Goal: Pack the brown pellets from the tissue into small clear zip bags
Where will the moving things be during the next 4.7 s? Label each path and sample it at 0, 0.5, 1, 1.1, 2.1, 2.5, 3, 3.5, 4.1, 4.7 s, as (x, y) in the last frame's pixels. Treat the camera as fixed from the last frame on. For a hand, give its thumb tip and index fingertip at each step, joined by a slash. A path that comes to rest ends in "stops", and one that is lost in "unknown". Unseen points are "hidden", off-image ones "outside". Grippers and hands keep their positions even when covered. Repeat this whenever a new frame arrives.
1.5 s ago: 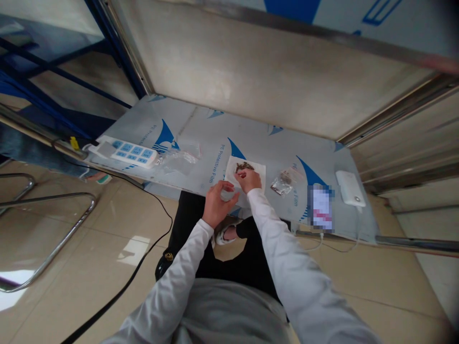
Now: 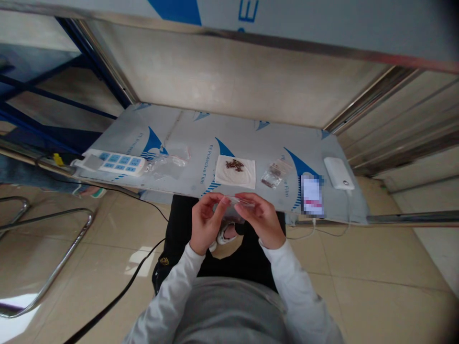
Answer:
small clear zip bag: (231, 207) (231, 208) (233, 210) (233, 211) (235, 207) (274, 171) stops
small clear zip bag: hidden hidden hidden hidden hidden hidden (169, 172) (216, 195) (224, 202) (227, 204)
left hand: (227, 200)/(227, 199) (229, 200)/(228, 200) (231, 201)/(230, 201) (233, 202)/(232, 201) (232, 201)/(240, 202) (188, 181)/(191, 183) (182, 178)/(179, 177) (215, 207)/(217, 199) (225, 197)/(224, 197) (224, 204)/(221, 210)
right hand: (236, 207)/(237, 195) (237, 203)/(236, 201) (241, 204)/(241, 203) (242, 204)/(242, 203) (243, 202)/(243, 205) (276, 168)/(279, 164) (281, 181)/(285, 173) (222, 197)/(221, 191) (234, 205)/(225, 194) (234, 205)/(229, 196)

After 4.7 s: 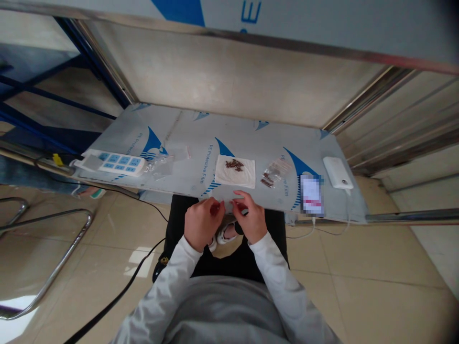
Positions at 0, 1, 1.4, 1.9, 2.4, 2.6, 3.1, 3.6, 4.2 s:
small clear zip bag: (227, 204) (223, 208) (231, 212) (212, 212) (213, 212) (215, 209) (219, 195) (224, 193) (217, 195)
pinch of brown pellets: hidden hidden hidden hidden (238, 167) (240, 168) (241, 167) (224, 186) (224, 176)
left hand: (224, 204)/(221, 209) (210, 202)/(208, 201) (238, 223)/(239, 197) (229, 213)/(215, 200) (226, 213)/(216, 202) (224, 209)/(215, 198) (228, 195)/(220, 185) (234, 194)/(229, 182) (227, 194)/(219, 185)
right hand: (233, 204)/(229, 195) (231, 219)/(228, 201) (227, 221)/(228, 215) (237, 170)/(238, 164) (240, 170)/(237, 168) (242, 170)/(238, 167) (242, 169)/(238, 167) (223, 189)/(221, 183) (229, 178)/(224, 174)

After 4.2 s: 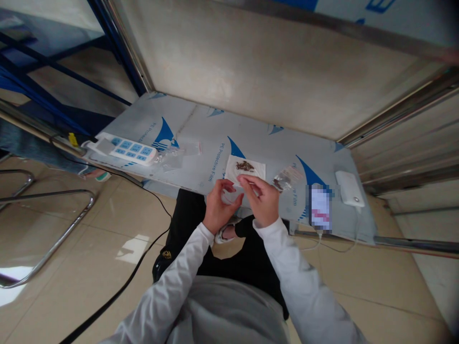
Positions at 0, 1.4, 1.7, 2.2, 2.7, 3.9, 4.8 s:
small clear zip bag: (229, 196) (232, 198) (231, 201) (223, 199) (232, 199) (248, 215) (247, 210)
pinch of brown pellets: (240, 178) (234, 194) hidden hidden hidden hidden hidden
left hand: (240, 196)/(232, 186) (243, 200)/(239, 189) (239, 203)/(237, 192) (235, 198)/(227, 189) (241, 201)/(237, 191) (245, 210)/(243, 210) (243, 206)/(241, 205)
right hand: (245, 181)/(239, 175) (238, 199)/(237, 196) (233, 201)/(229, 200) (248, 172)/(246, 170) (242, 190)/(240, 188) (260, 214)/(256, 211) (257, 211)/(255, 207)

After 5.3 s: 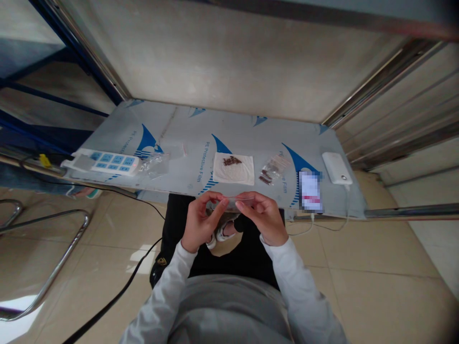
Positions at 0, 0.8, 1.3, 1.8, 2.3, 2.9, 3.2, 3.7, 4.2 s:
small clear zip bag: (230, 205) (230, 204) (233, 207) (231, 215) (229, 215) (233, 211) (229, 215) (236, 218) (275, 168)
left hand: (226, 202)/(226, 201) (225, 202)/(224, 199) (227, 204)/(225, 201) (234, 209)/(233, 207) (233, 211)/(234, 208) (228, 207)/(227, 205) (230, 211)/(231, 208) (229, 206)/(234, 208) (180, 178)/(178, 175)
right hand: (237, 205)/(236, 199) (241, 202)/(241, 200) (245, 202)/(246, 200) (239, 210)/(239, 204) (238, 210)/(236, 209) (241, 206)/(240, 204) (235, 209)/(234, 208) (238, 210)/(236, 206) (283, 162)/(293, 155)

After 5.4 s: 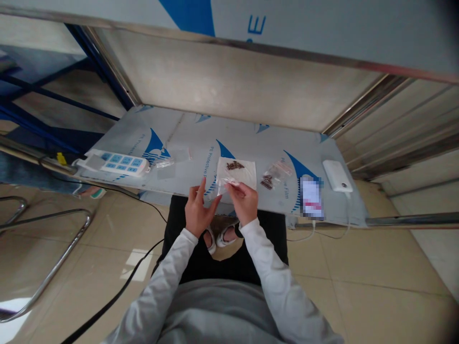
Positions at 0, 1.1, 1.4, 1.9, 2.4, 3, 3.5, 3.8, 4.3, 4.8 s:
small clear zip bag: (223, 187) (226, 199) (225, 201) (229, 204) (212, 206) (219, 205) (226, 195) (219, 198) (211, 201) (210, 201)
pinch of brown pellets: hidden hidden hidden hidden (240, 167) (241, 166) (224, 191) hidden hidden hidden
left hand: (217, 196)/(209, 182) (225, 206)/(222, 213) (226, 209)/(223, 217) (232, 214)/(234, 190) (228, 208)/(216, 201) (229, 208)/(219, 198) (236, 196)/(230, 188) (231, 196)/(222, 191) (223, 198)/(214, 193) (222, 199)/(213, 193)
right hand: (226, 184)/(225, 183) (233, 201)/(231, 193) (238, 206)/(226, 206) (225, 214)/(224, 206) (241, 168)/(240, 164) (242, 167)/(240, 165) (226, 192)/(224, 192) (239, 169)/(238, 164) stops

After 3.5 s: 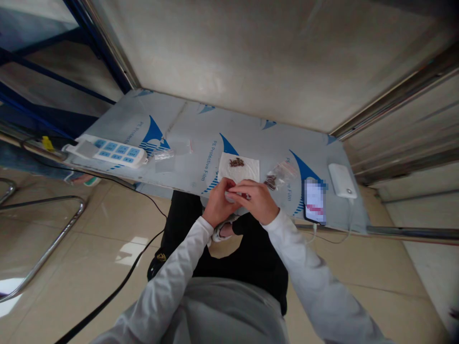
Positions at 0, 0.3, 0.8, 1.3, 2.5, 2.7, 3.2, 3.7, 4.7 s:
small clear zip bag: (229, 196) (222, 198) (214, 200) (212, 200) (217, 199) (212, 199) (221, 199) (218, 205) (227, 212)
pinch of brown pellets: hidden hidden (242, 164) (243, 164) (253, 159) (252, 160) (223, 193) hidden hidden
left hand: (241, 197)/(235, 189) (235, 197)/(227, 191) (226, 198)/(218, 192) (225, 199)/(216, 192) (229, 199)/(220, 191) (224, 199)/(216, 193) (233, 200)/(228, 192) (230, 204)/(222, 197) (238, 218)/(230, 197)
right hand: (231, 193)/(229, 193) (244, 167)/(243, 162) (244, 165)/(241, 163) (244, 166)/(242, 165) (253, 159)/(252, 159) (252, 158)/(251, 159) (225, 199)/(224, 196) (244, 166)/(242, 165) (229, 214)/(230, 217)

